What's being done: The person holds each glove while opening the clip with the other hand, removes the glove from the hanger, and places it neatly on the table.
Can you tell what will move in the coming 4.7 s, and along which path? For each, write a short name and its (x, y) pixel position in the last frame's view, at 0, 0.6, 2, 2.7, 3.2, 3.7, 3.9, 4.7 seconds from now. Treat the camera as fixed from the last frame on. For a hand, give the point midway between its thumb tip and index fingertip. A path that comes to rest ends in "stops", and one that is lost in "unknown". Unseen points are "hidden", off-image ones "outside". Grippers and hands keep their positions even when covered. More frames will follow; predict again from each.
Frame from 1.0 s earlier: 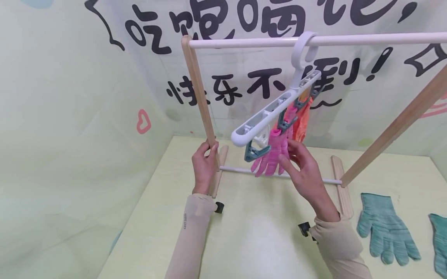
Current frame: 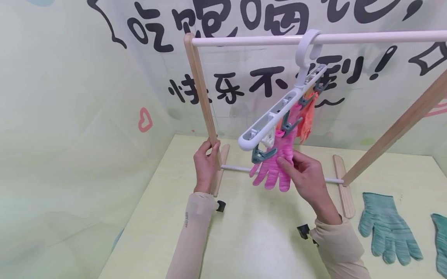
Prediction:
pink knit glove: (279, 162) (281, 163) (283, 165) (284, 184) (284, 186) (286, 184) (286, 183) (292, 176)
left hand: (213, 141) (213, 140) (259, 138) (290, 130) (292, 124) stops

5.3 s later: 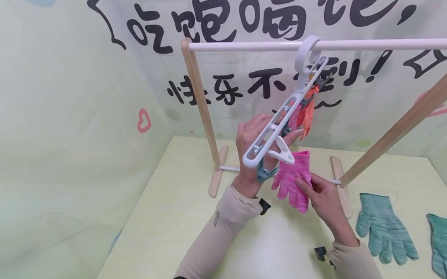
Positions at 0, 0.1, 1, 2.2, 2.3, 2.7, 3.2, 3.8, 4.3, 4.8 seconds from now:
pink knit glove: (294, 178) (295, 180) (301, 198) (311, 212) stops
white plastic clip hanger: (293, 101) (293, 100) (289, 100) (284, 97) stops
left hand: (287, 129) (287, 129) (278, 132) (259, 125) (252, 125) (222, 128) (201, 130) (210, 140) stops
right hand: (289, 180) (291, 182) (302, 201) (313, 212) (312, 211) (312, 210) (313, 211) (313, 211) (314, 210) (319, 209)

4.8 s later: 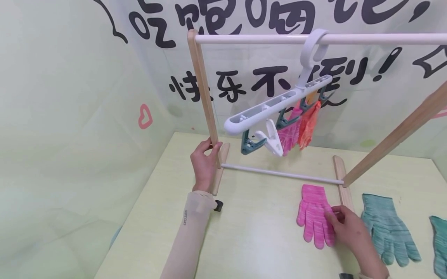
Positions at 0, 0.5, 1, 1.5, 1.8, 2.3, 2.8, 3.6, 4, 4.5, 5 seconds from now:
pink knit glove: (291, 133) (291, 133) (291, 133) (291, 133) (291, 133) (291, 133) (291, 133) (288, 132) (283, 139) (284, 146) (290, 145)
right hand: (321, 209) (327, 211) (323, 201) (315, 188) (306, 174) (299, 157) (295, 140) (288, 125) (283, 127) (284, 134) (284, 135)

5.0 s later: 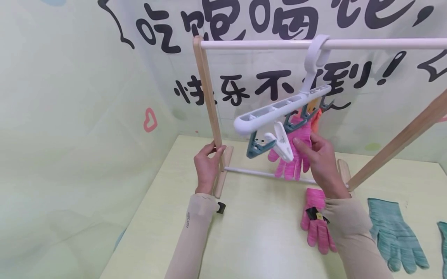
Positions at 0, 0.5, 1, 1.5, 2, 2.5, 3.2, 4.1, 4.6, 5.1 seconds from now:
pink knit glove: (293, 148) (293, 151) (296, 153) (296, 154) (297, 154) (297, 156) (296, 160) (296, 162) (297, 163) (296, 173)
white plastic clip hanger: (293, 104) (293, 104) (293, 104) (293, 104) (293, 104) (293, 104) (293, 104) (287, 105) stops
left hand: (217, 143) (217, 143) (216, 143) (213, 139) (220, 134) (265, 127) (297, 125) (306, 120) (303, 117) (301, 115)
right hand: (287, 138) (288, 144) (290, 147) (290, 147) (291, 147) (290, 147) (290, 149) (288, 150) (288, 152) (289, 160)

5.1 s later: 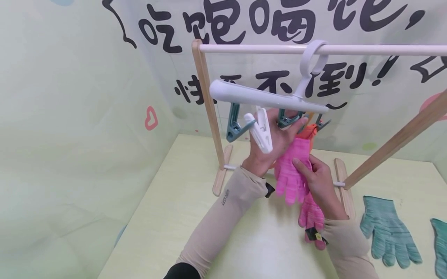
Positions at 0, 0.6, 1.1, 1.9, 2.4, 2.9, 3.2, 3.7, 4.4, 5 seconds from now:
pink knit glove: (293, 170) (283, 197) (276, 207) stops
orange glove: (307, 134) (307, 134) (307, 134) (307, 134) (307, 134) (307, 134) (307, 134) (307, 134) (294, 146) (294, 150)
right hand: (287, 158) (276, 184) (270, 195) (275, 195) (284, 178) (287, 168) (285, 164) (285, 154) (290, 147) (292, 143)

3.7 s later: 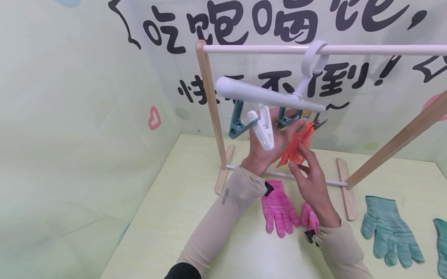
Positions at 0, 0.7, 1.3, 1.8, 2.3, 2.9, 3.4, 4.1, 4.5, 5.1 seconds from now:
orange glove: (298, 145) (296, 145) (295, 148) (293, 156) (295, 157) (291, 159) (288, 160) stops
left hand: (298, 114) (297, 115) (299, 115) (300, 117) (300, 120) (299, 125) (304, 126) stops
right hand: (287, 153) (292, 146) (294, 143) (291, 151) (294, 154) (293, 154) (292, 155) (292, 157) stops

